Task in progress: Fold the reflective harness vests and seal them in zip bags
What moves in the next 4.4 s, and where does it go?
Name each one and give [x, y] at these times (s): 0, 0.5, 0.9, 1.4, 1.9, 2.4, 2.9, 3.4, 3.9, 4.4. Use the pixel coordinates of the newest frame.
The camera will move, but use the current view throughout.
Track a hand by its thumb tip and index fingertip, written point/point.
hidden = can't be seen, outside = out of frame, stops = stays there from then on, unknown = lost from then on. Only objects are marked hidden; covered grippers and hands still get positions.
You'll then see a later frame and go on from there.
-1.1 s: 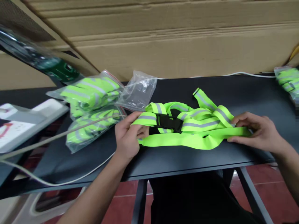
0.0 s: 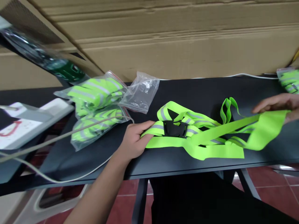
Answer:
neon green reflective harness vest with black buckle: [202, 129] [201, 130] [202, 132] [201, 118] [197, 109] [193, 110] [194, 115] stops
left hand: [153, 132]/[159, 127] [153, 131]/[158, 125] [157, 135]/[162, 128] [164, 138]/[165, 132] [173, 146]/[170, 133] [169, 135]/[164, 127] [160, 139]/[159, 129] [188, 134]/[182, 115] [182, 129]/[180, 120] [178, 124]/[175, 119]
right hand: [279, 123]/[255, 118] [246, 109]/[243, 109] unknown

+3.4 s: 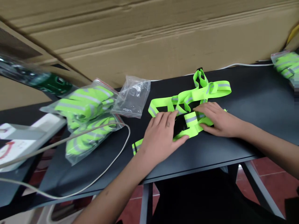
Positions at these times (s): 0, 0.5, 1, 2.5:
neon green reflective harness vest with black buckle: [191, 112] [193, 113] [190, 113] [186, 104]
left hand: [185, 134]/[177, 115] [178, 129]/[175, 120] [173, 125]/[170, 120] [184, 124]/[182, 105]
right hand: [202, 124]/[193, 112] [217, 116]/[223, 101] [228, 123]/[234, 124] [211, 122]/[207, 111]

